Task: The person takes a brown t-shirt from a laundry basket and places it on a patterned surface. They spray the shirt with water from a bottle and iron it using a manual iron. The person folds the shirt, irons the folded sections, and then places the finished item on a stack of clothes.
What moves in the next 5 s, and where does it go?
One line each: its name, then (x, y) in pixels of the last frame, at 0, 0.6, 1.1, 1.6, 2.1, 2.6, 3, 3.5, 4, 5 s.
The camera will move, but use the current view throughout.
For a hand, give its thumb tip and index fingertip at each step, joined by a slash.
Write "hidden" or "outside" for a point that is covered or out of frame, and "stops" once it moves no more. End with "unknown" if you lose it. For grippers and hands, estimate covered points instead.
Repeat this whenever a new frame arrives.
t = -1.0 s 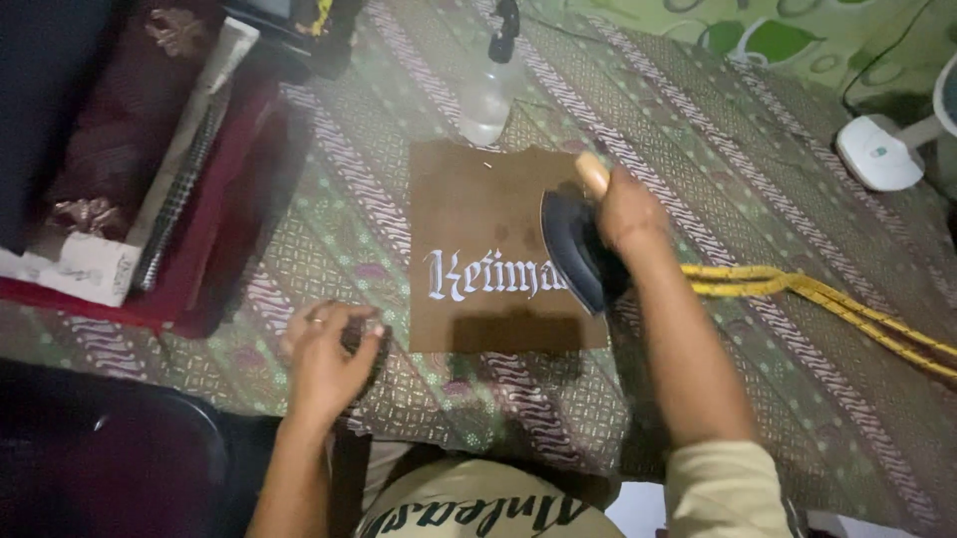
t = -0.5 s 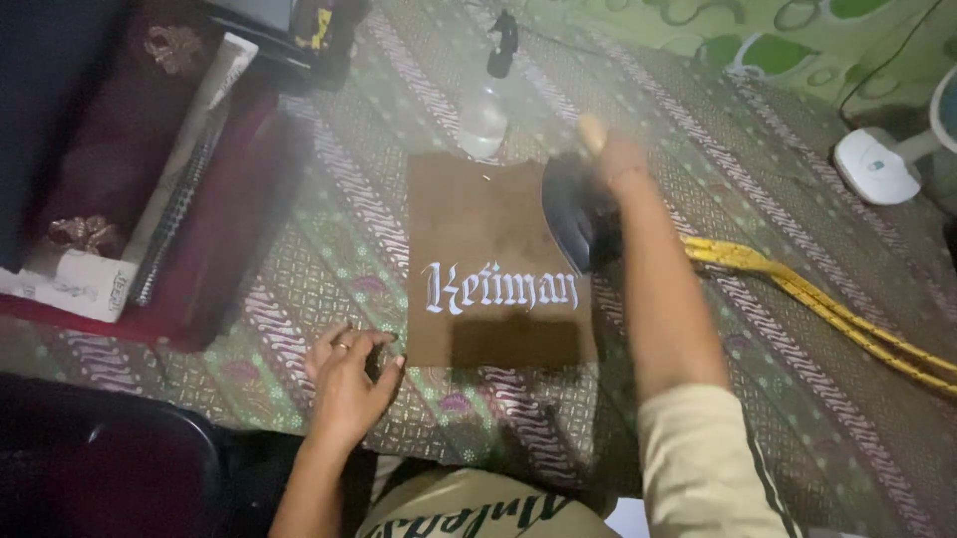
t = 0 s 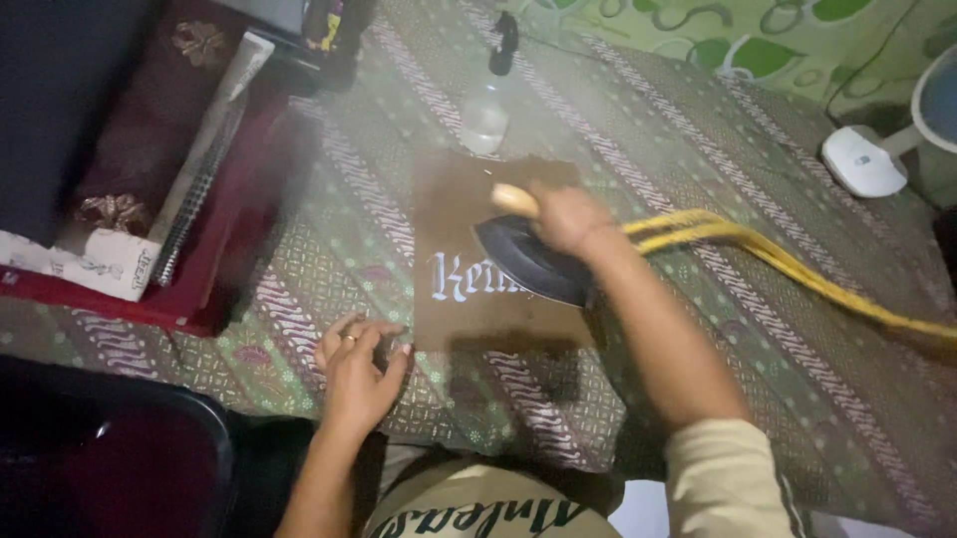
folded brown t-shirt with white lettering: (501, 254) (501, 254) (501, 254) (501, 254) (499, 302) (492, 312) (490, 316) (479, 340) (486, 332) (485, 209)
black iron with wooden handle: (538, 248) (583, 251) (693, 266) (682, 272) stops
left hand: (405, 353)/(401, 333) (404, 362)/(400, 342) (390, 356)/(391, 334) (408, 356)/(403, 354) (388, 392)/(398, 377) (395, 257)/(383, 241) (405, 234)/(393, 234) (382, 274)/(370, 269) (387, 441)/(367, 441) (332, 162)/(321, 168)
right hand: (536, 221)/(534, 209) (579, 212)/(569, 194) (697, 222)/(712, 201) (586, 338)/(597, 329) (612, 387)/(617, 367) (582, 274)/(595, 257) (547, 243)/(567, 226) (575, 304)/(585, 279) (594, 418)/(601, 408) (595, 186)/(557, 171)

